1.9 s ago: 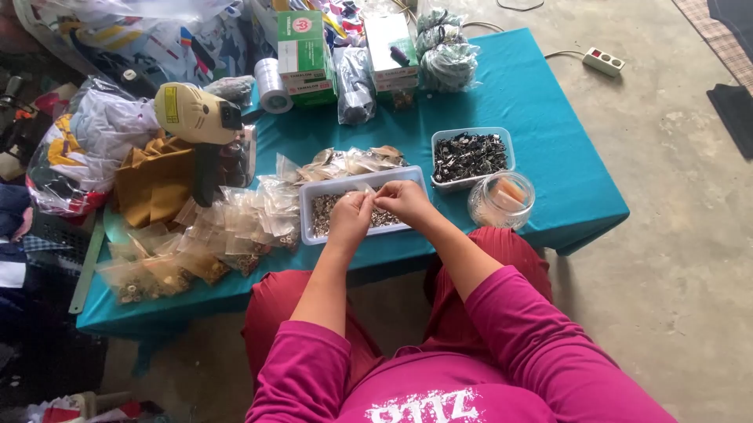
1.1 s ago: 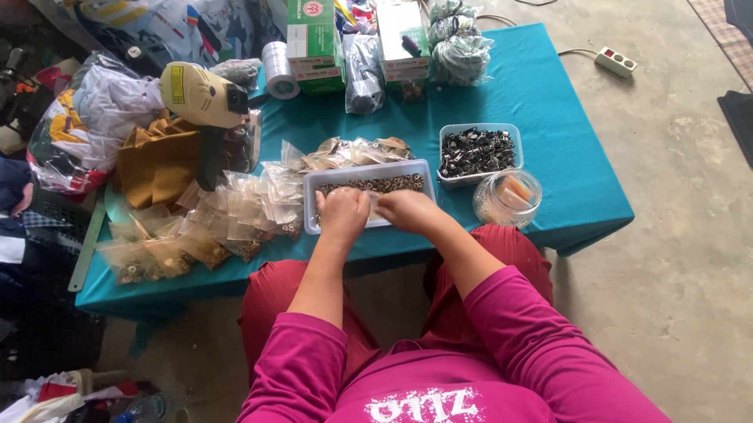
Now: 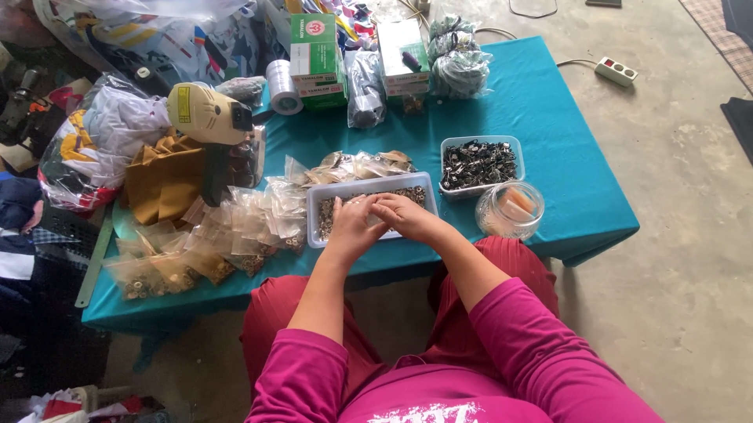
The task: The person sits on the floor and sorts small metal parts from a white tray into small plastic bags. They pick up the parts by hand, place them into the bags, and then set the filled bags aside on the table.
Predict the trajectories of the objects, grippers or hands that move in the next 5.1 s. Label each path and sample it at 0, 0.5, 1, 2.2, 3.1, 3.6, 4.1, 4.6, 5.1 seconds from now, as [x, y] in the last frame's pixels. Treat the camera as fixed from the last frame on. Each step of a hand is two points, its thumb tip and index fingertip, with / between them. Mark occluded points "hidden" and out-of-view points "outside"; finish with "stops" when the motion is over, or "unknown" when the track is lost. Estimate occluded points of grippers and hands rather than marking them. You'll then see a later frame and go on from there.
small clear plastic zip bag: [372, 211] [346, 193] [352, 197] [353, 193] [369, 202] [371, 204] [376, 208] stops
handful of small metal rings: hidden hidden [373, 226] [390, 205] [392, 197] stops
left hand: [391, 225]/[382, 196] [360, 198]/[344, 179] [367, 202]/[350, 181] [367, 197]/[351, 178] [377, 211]/[367, 190] [379, 214]/[370, 192] [384, 219]/[375, 196] stops
right hand: [371, 204]/[369, 218] [372, 209]/[368, 206] [362, 227]/[370, 234] [386, 203]/[383, 196] [393, 193]/[389, 182] [394, 195]/[389, 184] [392, 201]/[384, 188] stops

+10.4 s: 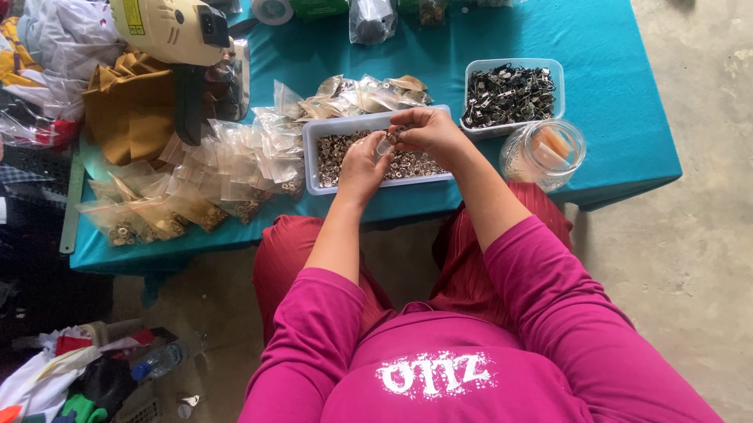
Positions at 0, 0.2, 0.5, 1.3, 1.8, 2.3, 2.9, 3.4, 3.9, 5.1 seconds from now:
right hand: [399, 138]/[391, 118] [400, 144]/[391, 121] [399, 141]/[391, 121] [398, 140]/[390, 122] [398, 136]/[390, 118] [396, 147]/[386, 124] [394, 142]/[385, 121] [397, 138]/[388, 120] [398, 134]/[387, 121] [391, 131]/[376, 125]

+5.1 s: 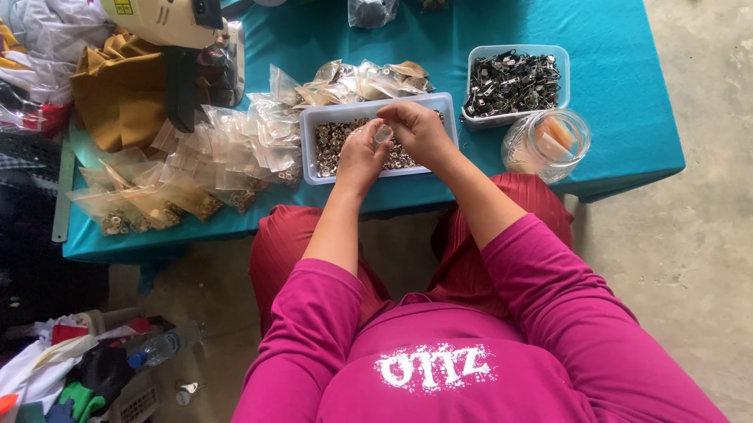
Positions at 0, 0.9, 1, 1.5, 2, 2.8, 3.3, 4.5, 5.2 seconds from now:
small clear plastic zip bag: [382, 135] [350, 120] [349, 122] [354, 129] [353, 128] [347, 132] [362, 131] [382, 141] [383, 141]
handful of small metal rings: hidden hidden hidden hidden hidden [406, 145] [407, 128] [394, 130] [393, 130]
left hand: [389, 144]/[383, 122] [345, 112]/[341, 86] [342, 113]/[338, 86] [349, 117]/[345, 89] [358, 112]/[347, 91] [356, 121]/[345, 102] [374, 127]/[363, 106] [389, 153]/[384, 128] [390, 153]/[385, 128]
right hand: [391, 120]/[377, 113] [517, 97]/[515, 98] [546, 97]/[543, 99] [531, 147]/[535, 153] [407, 144]/[399, 127] [404, 143]/[396, 141] [402, 114]/[398, 111] [398, 133]/[388, 118] [396, 130]/[389, 117]

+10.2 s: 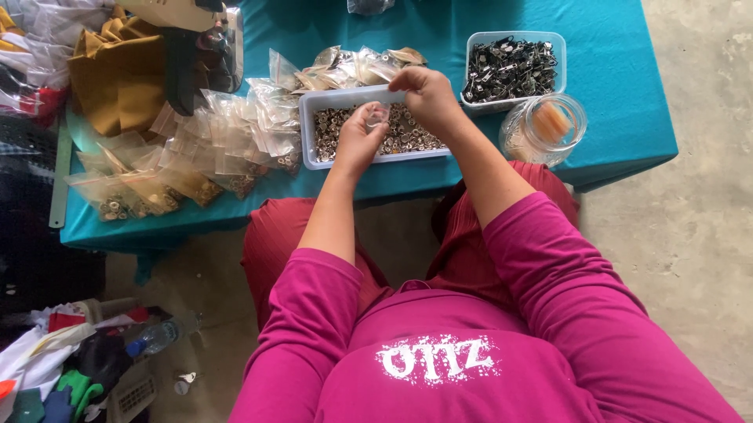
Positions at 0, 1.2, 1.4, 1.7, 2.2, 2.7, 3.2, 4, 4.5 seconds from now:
small clear plastic zip bag: [376, 119] [444, 38] [446, 45] [423, 66] [416, 70] stops
empty clear plastic zip bag: hidden hidden hidden hidden hidden hidden hidden [552, 127] [458, 89]
left hand: [387, 127]/[384, 105] [373, 103]/[375, 91] [417, 131]/[427, 110] [656, 331]/[675, 310] outside [471, 316]/[489, 309] [293, 282]/[283, 245] [265, 303]/[270, 294] [422, 183]/[421, 128]
right hand: [415, 94]/[389, 87] [450, 33]/[444, 27] [450, 35]/[447, 18] [432, 69]/[438, 46] [553, 59]/[555, 40] [562, 110]/[562, 118] [532, 161]/[547, 164] [550, 122]/[550, 123] [483, 88]/[484, 93]

